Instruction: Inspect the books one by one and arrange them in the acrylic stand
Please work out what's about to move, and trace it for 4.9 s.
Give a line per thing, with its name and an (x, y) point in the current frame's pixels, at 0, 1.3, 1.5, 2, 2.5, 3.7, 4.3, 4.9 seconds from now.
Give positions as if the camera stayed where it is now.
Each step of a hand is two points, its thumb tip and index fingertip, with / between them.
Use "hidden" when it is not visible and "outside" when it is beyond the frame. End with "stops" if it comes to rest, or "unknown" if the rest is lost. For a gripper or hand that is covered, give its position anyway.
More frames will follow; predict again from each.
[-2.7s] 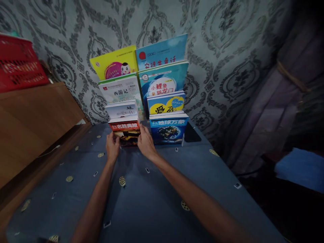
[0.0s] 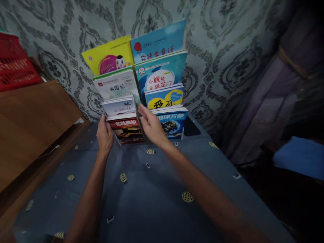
left hand: (109, 122)/(107, 113) (123, 124)/(119, 114) (109, 130)/(103, 121) (116, 135)/(113, 126) (108, 111)/(107, 106) (107, 107)/(105, 102) (103, 93)/(99, 84) (126, 60)/(125, 48)
right hand: (142, 117)/(136, 100) (188, 77)/(180, 76) (180, 85)/(173, 80) (135, 123)/(134, 113) (129, 113)/(131, 99) (128, 113)/(133, 97) (130, 104)/(130, 86) (183, 55)/(185, 31)

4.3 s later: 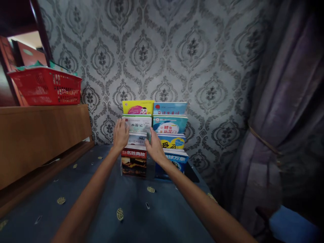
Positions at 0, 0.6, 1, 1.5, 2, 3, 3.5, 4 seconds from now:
left hand: (127, 126)/(126, 119) (151, 112)/(151, 105) (152, 104)/(155, 98) (156, 115)/(151, 121) (163, 131)/(158, 133) (146, 111)/(148, 106) (141, 105)/(147, 102) (140, 104)/(146, 103)
right hand: (146, 139)/(148, 126) (186, 119)/(188, 107) (179, 112)/(174, 103) (183, 126)/(183, 143) (182, 134)/(179, 137) (177, 118)/(171, 113) (165, 108)/(159, 104) (167, 108)/(161, 106)

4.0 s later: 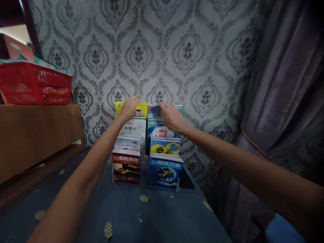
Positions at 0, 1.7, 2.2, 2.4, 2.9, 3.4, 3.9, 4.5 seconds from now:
left hand: (134, 106)/(141, 105) (144, 180)/(152, 177) (154, 165)/(146, 151) (153, 166)/(149, 152) (154, 170)/(149, 154) (129, 161)/(132, 151) (135, 191)/(143, 181) (150, 225)/(155, 223)

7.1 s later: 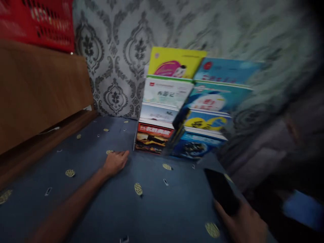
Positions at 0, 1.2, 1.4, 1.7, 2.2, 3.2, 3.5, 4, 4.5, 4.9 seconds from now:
black smartphone: (222, 191) (239, 202) (239, 202) (236, 201) (235, 199) (238, 205) (231, 203) (227, 200) stops
left hand: (125, 157)/(127, 156) (169, 81)/(170, 71) (175, 51)/(178, 39) (195, 50)/(201, 40) (218, 70)/(230, 54) (216, 198)/(206, 185) (225, 206)/(213, 192) (229, 187)/(216, 174) (197, 120)/(195, 105) (238, 92)/(244, 75)
right hand: (217, 198)/(230, 195) (223, 201)/(233, 193) (225, 202)/(234, 194) (225, 203)/(233, 194) (223, 204)/(236, 194) (234, 212)/(241, 199) (231, 214)/(237, 198) (233, 223)/(237, 198) (235, 133)/(235, 120) (234, 105)/(238, 96)

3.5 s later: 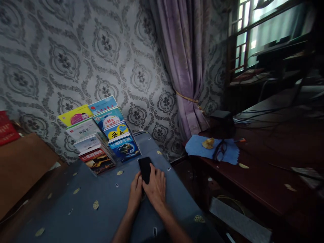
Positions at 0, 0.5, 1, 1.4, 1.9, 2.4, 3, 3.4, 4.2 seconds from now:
left hand: (141, 175)/(143, 170) (131, 163)/(132, 159) (110, 135)/(105, 128) (105, 118)/(103, 110) (105, 108)/(104, 102) (107, 99)/(109, 101) (93, 98)/(94, 96) (82, 108)/(85, 109) (69, 120)/(76, 120)
right hand: (146, 177)/(150, 165) (152, 182)/(151, 164) (125, 132)/(127, 124) (118, 119)/(123, 111) (114, 115)/(118, 108) (111, 110)/(116, 104) (112, 110)/(118, 103) (99, 115)/(100, 104) (88, 116)/(84, 110)

